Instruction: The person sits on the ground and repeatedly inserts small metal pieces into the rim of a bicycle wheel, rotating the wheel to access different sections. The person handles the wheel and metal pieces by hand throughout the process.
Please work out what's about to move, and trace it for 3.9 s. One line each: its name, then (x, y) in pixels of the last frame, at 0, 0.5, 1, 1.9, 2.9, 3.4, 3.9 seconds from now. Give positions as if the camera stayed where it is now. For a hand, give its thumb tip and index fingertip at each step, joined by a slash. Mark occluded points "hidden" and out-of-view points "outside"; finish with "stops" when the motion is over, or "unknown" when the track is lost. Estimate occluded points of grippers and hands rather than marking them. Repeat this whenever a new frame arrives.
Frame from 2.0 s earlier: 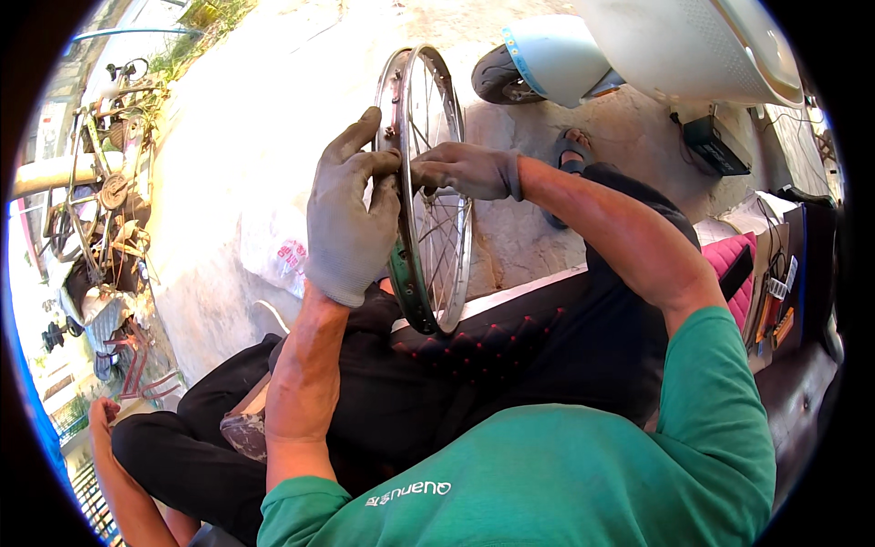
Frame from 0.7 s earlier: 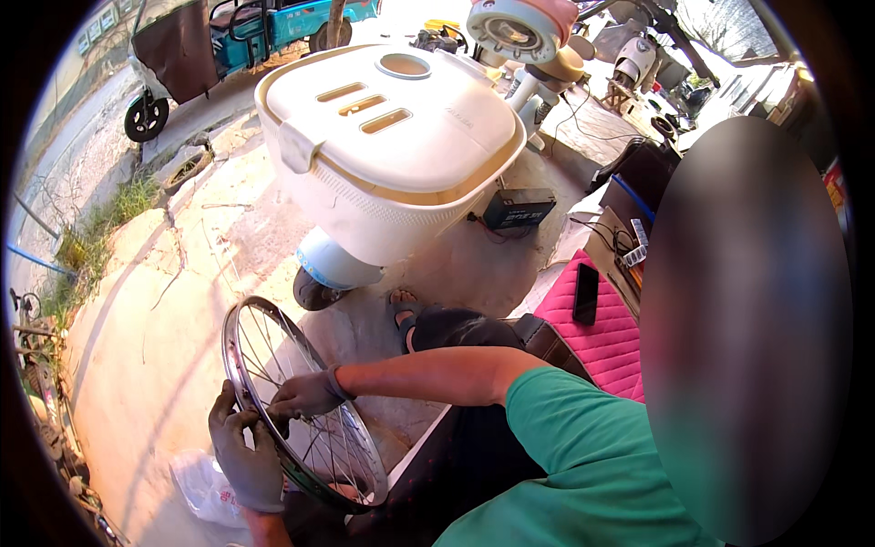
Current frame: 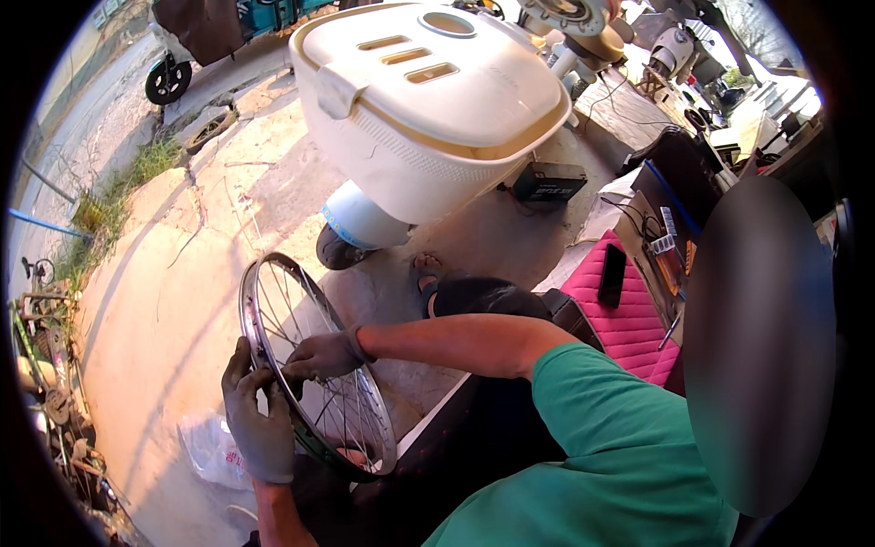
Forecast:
silver spoked bicycle wheel: (319, 368) (304, 382) stops
left hand: (270, 384)/(270, 372) (272, 380)/(270, 369) (272, 380)/(270, 371) (268, 379)/(257, 360) (267, 360)/(238, 339) stops
right hand: (285, 374)/(293, 389) (292, 365)/(298, 379) (295, 363)/(297, 375) (293, 368)/(296, 381) (329, 331)/(352, 334) (344, 341)/(353, 343) (354, 357)/(360, 355)

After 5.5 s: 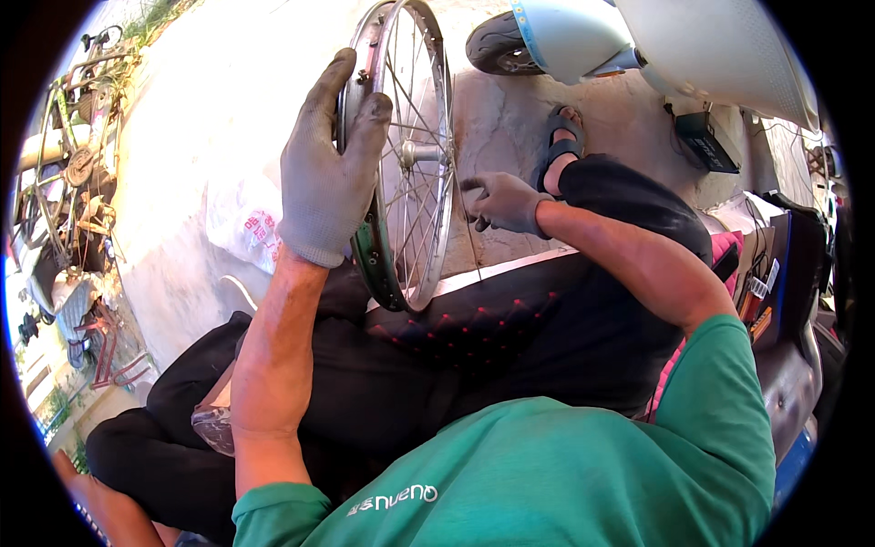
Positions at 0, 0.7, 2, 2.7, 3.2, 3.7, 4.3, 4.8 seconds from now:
silver spoked bicycle wheel: (399, 155) (388, 154) (401, 155) (405, 154) (406, 155) (379, 160) (391, 156) (403, 151)
thin metal spoke: (463, 205) (472, 184) (478, 100) (462, 122) (476, 108) (450, 117) (435, 82) (434, 85)
left hand: (378, 100)/(343, 61) (356, 93)/(325, 59) (392, 132)/(361, 86) (410, 152)/(376, 92) (401, 145)/(371, 88) (361, 146)/(328, 103) (372, 129)/(340, 85) (379, 127)/(347, 83)
right hand: (466, 211)/(460, 201) (481, 198)/(482, 201) (469, 97)/(464, 108) (454, 104)/(449, 113) (463, 103)/(454, 105) (442, 98)/(434, 99) (411, 56)/(393, 49) (414, 27)/(388, 26)

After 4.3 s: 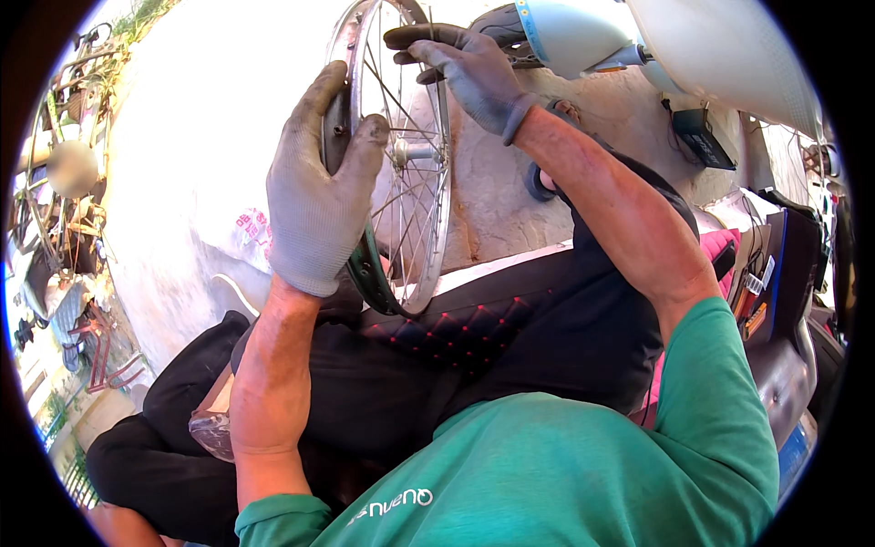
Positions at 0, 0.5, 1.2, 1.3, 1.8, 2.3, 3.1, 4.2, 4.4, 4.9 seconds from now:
silver spoked bicycle wheel: (392, 153) (405, 148) (399, 150) (399, 148) (399, 147) (405, 152) (408, 156) (430, 119) (429, 124) (446, 123)
left hand: (374, 124)/(338, 76) (381, 122)/(346, 74) (380, 125)/(342, 81) (382, 126)/(343, 79) (393, 128)/(353, 76) (401, 139)/(353, 78) (381, 117)/(365, 96) (432, 211)/(426, 201) (432, 220)/(427, 208) (295, 143)/(297, 144)
right hand: (412, 47)/(392, 40) (416, 17)/(388, 15) (402, 19)/(392, 15) (410, 18)/(403, 12) (413, 23)/(407, 21) (423, 40)/(417, 38) (421, 34)/(409, 51) (412, 36)/(394, 47) (412, 57)/(395, 75) (408, 56)/(390, 72)

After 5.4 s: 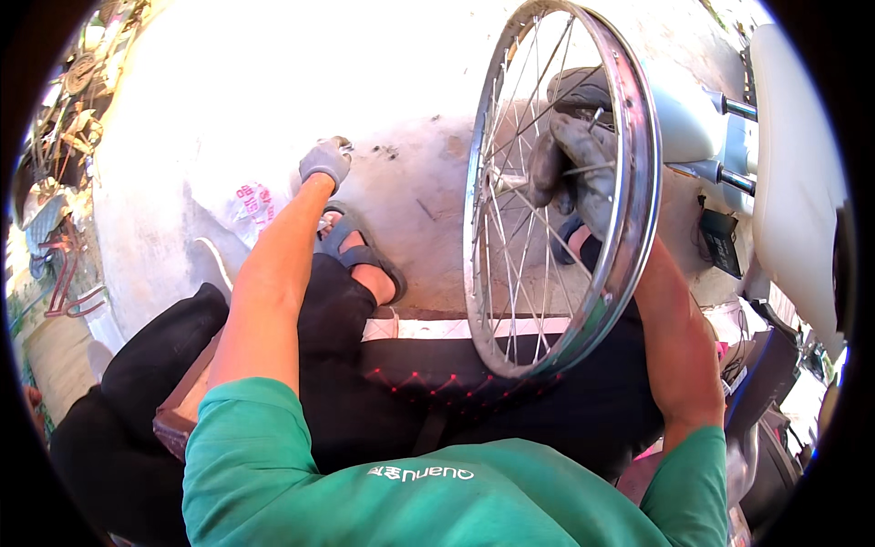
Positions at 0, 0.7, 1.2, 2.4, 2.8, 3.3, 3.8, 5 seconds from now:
silver spoked bicycle wheel: (561, 189) (551, 181) (477, 207) (490, 236) (484, 234) (478, 235) stops
small metal spoke nipple: (347, 149) (345, 132) (341, 105) (517, 151) (508, 148) (495, 145) hidden hidden
left hand: (343, 154)/(342, 144) (347, 131)/(343, 133) (332, 99)/(339, 98) (506, 151)/(509, 134) (484, 139)/(489, 123) (480, 136)/(492, 120) (468, 147)/(482, 129) (481, 148)/(486, 125)
right hand: (550, 124)/(542, 171) (546, 116)/(540, 173) (464, 151)/(445, 156) (457, 155)/(438, 191) (446, 157)/(436, 194) (441, 160)/(434, 196) (437, 173)/(423, 187) (501, 134)/(468, 128)

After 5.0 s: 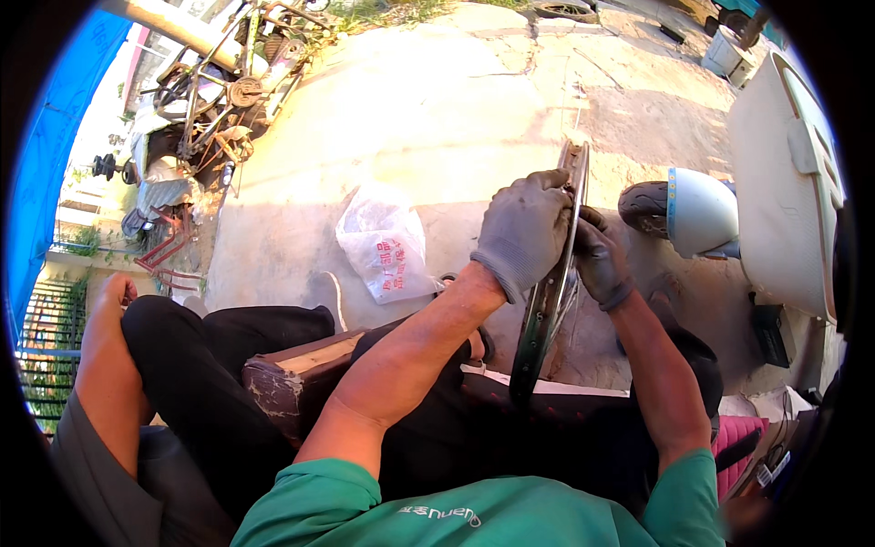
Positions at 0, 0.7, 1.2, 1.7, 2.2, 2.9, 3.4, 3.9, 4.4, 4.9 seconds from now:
left hand: (560, 211)/(564, 203) (548, 207)/(552, 196) (548, 207)/(550, 197) (545, 207)/(551, 199) (545, 215)/(555, 198) (550, 205)/(570, 185) (545, 199)/(568, 173) stops
right hand: (573, 214)/(557, 212) (557, 217)/(542, 210) (550, 216)/(537, 211) (552, 220)/(538, 213) (560, 212)/(545, 209) (562, 209)/(548, 206) (566, 204)/(548, 206) (565, 206)/(549, 206) stops

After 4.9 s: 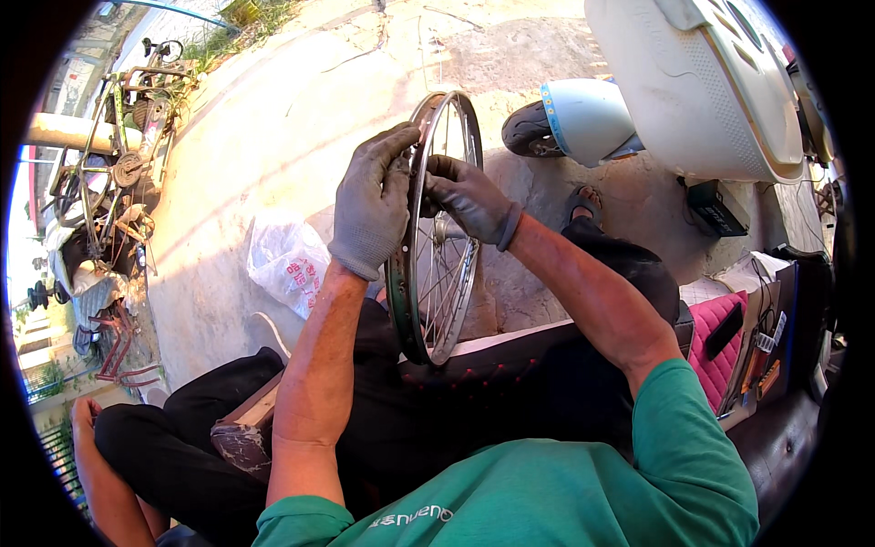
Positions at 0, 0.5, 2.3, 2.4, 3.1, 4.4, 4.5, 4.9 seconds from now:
left hand: (397, 163)/(411, 133) (398, 161)/(411, 132) (416, 138)/(423, 121) (416, 137)/(421, 120) (413, 139)/(419, 124) (419, 144)/(422, 129) (415, 143)/(417, 132) (337, 190)/(341, 192)
right hand: (420, 168)/(408, 177) (420, 172)/(409, 180) (448, 219)/(442, 209) (449, 221)/(443, 213) (441, 221)/(439, 211) (424, 229)/(414, 227) (426, 226)/(414, 223) (440, 220)/(430, 217)

